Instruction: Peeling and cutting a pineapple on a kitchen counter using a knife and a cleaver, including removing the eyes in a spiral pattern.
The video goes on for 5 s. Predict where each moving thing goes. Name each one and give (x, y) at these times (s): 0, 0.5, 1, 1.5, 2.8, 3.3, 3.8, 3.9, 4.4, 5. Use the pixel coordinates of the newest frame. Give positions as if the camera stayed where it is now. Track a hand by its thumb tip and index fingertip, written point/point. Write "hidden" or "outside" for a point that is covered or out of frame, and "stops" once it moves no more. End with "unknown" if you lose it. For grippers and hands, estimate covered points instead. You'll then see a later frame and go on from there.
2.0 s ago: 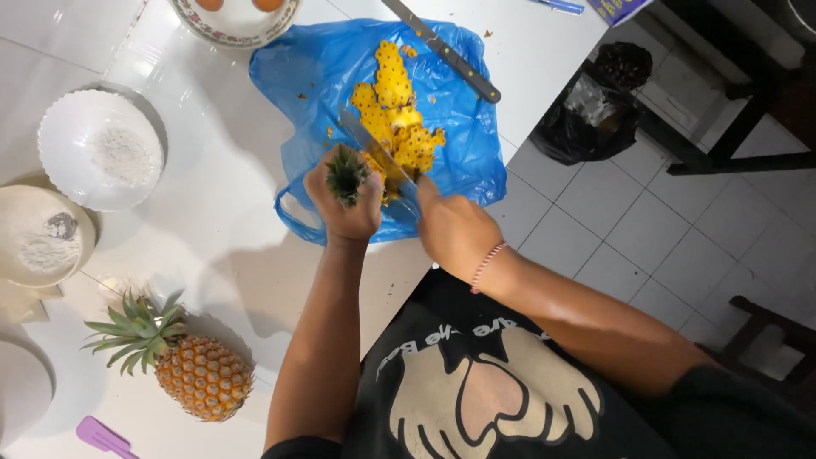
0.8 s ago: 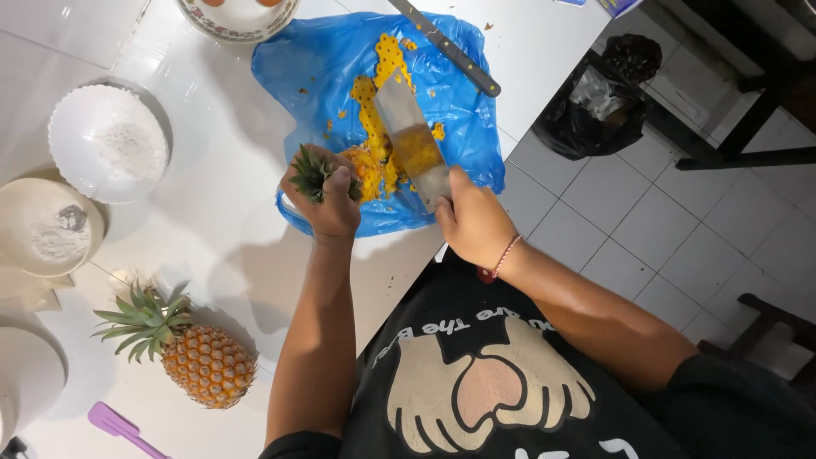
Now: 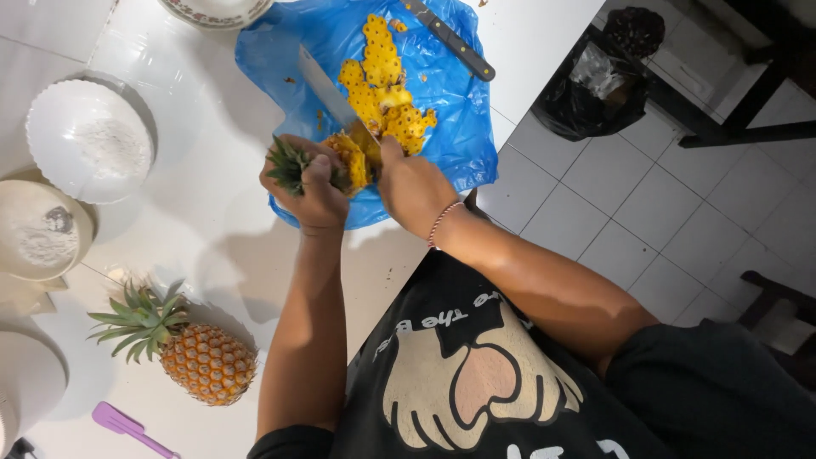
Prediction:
partly peeled pineapple: (334, 163) (339, 170) (336, 162) (334, 169) (335, 173) (330, 181) (321, 182) (317, 191) (293, 201) (293, 199)
cleaver with red handle: (347, 112) (337, 106) (334, 106) (367, 136) (368, 141) (370, 154) (352, 129) (362, 139) (360, 153) (370, 151)
left hand: (326, 149)/(328, 168) (333, 154)/(334, 171) (336, 151)/(334, 172) (325, 157)/(323, 181) (335, 165)/(329, 185) (320, 162)/(318, 186) (305, 177)/(308, 194) (296, 182)/(300, 197) (224, 220)/(228, 221) (224, 223)/(229, 222)
right hand: (390, 178)/(393, 151) (382, 159)/(381, 132) (382, 166)/(383, 146) (404, 178)/(406, 164) (401, 194)/(409, 177) (395, 202)/(403, 188) (387, 188)/(390, 170) (395, 187)/(400, 170) (396, 204)/(403, 189) (398, 206)/(407, 186)

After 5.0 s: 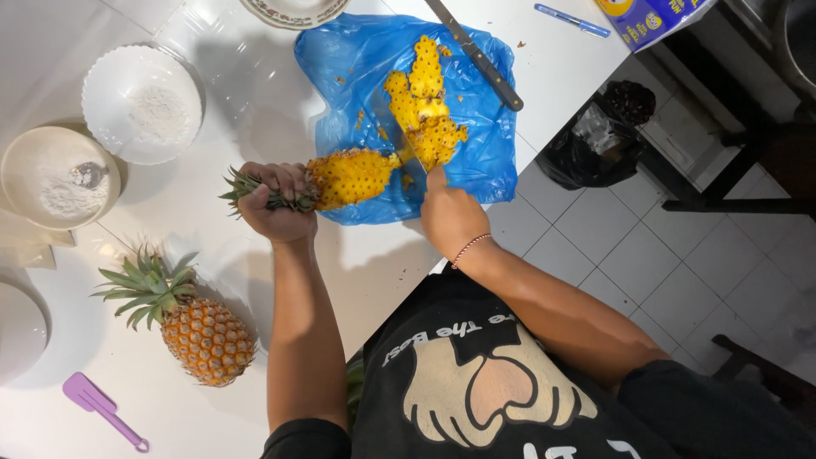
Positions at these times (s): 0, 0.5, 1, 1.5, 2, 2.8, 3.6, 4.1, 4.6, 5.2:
partly peeled pineapple: (334, 181) (333, 180) (351, 179) (359, 174) (358, 161) (359, 155) (365, 138) (367, 144) (360, 154) (364, 151)
cleaver with red handle: (411, 150) (409, 171) (431, 172) (461, 156) (447, 152) (406, 173) (463, 95) stops
long knife with dark handle: (472, 51) (472, 51) (472, 51) (472, 51) (472, 51) (472, 51) (461, 23) (466, 148) (410, 185) (381, 136)
left hand: (268, 191)/(270, 192) (270, 174)/(256, 150) (313, 155)/(295, 161) (341, 176)/(336, 164) (334, 137)/(326, 151) (332, 126)/(326, 144) (348, 113)/(342, 128) (354, 109)/(356, 121) (360, 124)/(355, 144) (364, 125)/(364, 147)
right hand: (430, 203)/(439, 187) (431, 218)/(439, 201) (454, 219)/(462, 198) (478, 205)/(487, 186) (473, 213)/(479, 195) (446, 214)/(443, 208) (493, 93)/(503, 72) (477, 187)/(487, 183) (439, 238)/(453, 243) (441, 206)/(443, 203)

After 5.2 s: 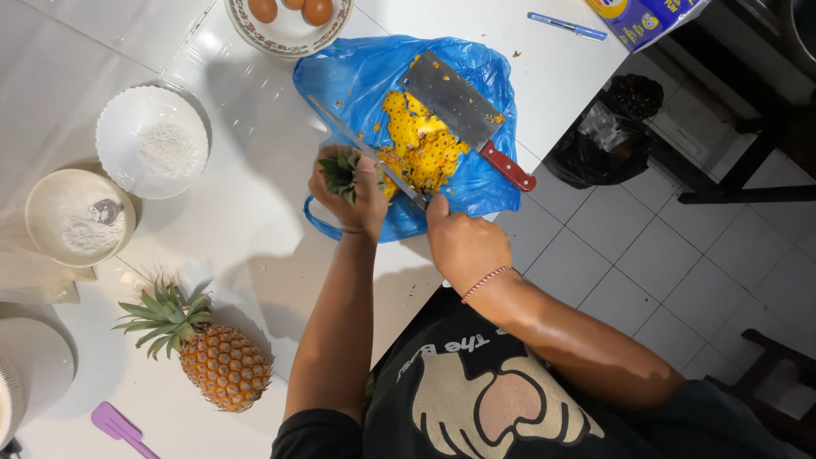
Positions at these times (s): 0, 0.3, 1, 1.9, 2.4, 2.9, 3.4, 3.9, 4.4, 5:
partly peeled pineapple: (365, 177) (378, 171) (385, 160) (386, 162) (380, 162) (379, 168) (362, 167) (346, 192) (351, 190) (369, 177)
long knife with dark handle: (380, 162) (365, 130) (411, 162) (436, 191) (405, 158) (426, 191) (421, 185) (423, 194) (423, 208) (406, 173)
left hand: (363, 152)/(364, 173) (373, 147)/(364, 177) (379, 147)/(367, 172) (374, 147)/(363, 158) (361, 148)/(352, 156) (347, 152)/(339, 158) (301, 144)/(303, 159) (257, 191)/(280, 200) (286, 189)/(301, 201) (340, 166)/(336, 169)
right hand: (445, 223)/(448, 220) (430, 205)/(432, 205) (434, 211)/(442, 213) (449, 234)/(461, 231) (429, 218)/(440, 221) (442, 239)/(454, 240) (438, 244)/(448, 244) (445, 252)/(455, 256) (445, 252)/(456, 254) (426, 224)/(438, 230)

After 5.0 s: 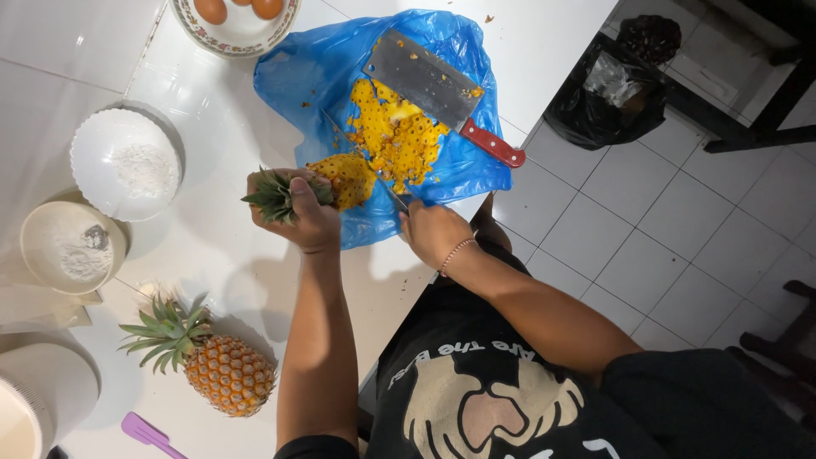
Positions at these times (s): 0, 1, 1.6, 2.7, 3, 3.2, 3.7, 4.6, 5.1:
partly peeled pineapple: (329, 185) (330, 187) (309, 187) (324, 177) (323, 179) (326, 176) (338, 166) (335, 170) (329, 185)
long knife with dark handle: (374, 172) (411, 212) (414, 205) (393, 179) (379, 200) (378, 194) (375, 164) (378, 166) (371, 171)
left hand: (294, 178)/(293, 180) (301, 173)/(261, 180) (238, 187)/(257, 205) (279, 159)/(251, 170) (273, 170)/(251, 176) (286, 160)/(267, 167) (312, 143)/(276, 151) (351, 176)/(296, 108) (296, 153)/(277, 167)
right hand: (407, 221)/(422, 225) (438, 245)/(455, 238) (436, 254)/(454, 250) (417, 249)/(430, 243) (403, 250)/(418, 251) (403, 240)/(418, 237) (403, 220)/(414, 210) (405, 224)/(414, 233) (403, 230)/(414, 235)

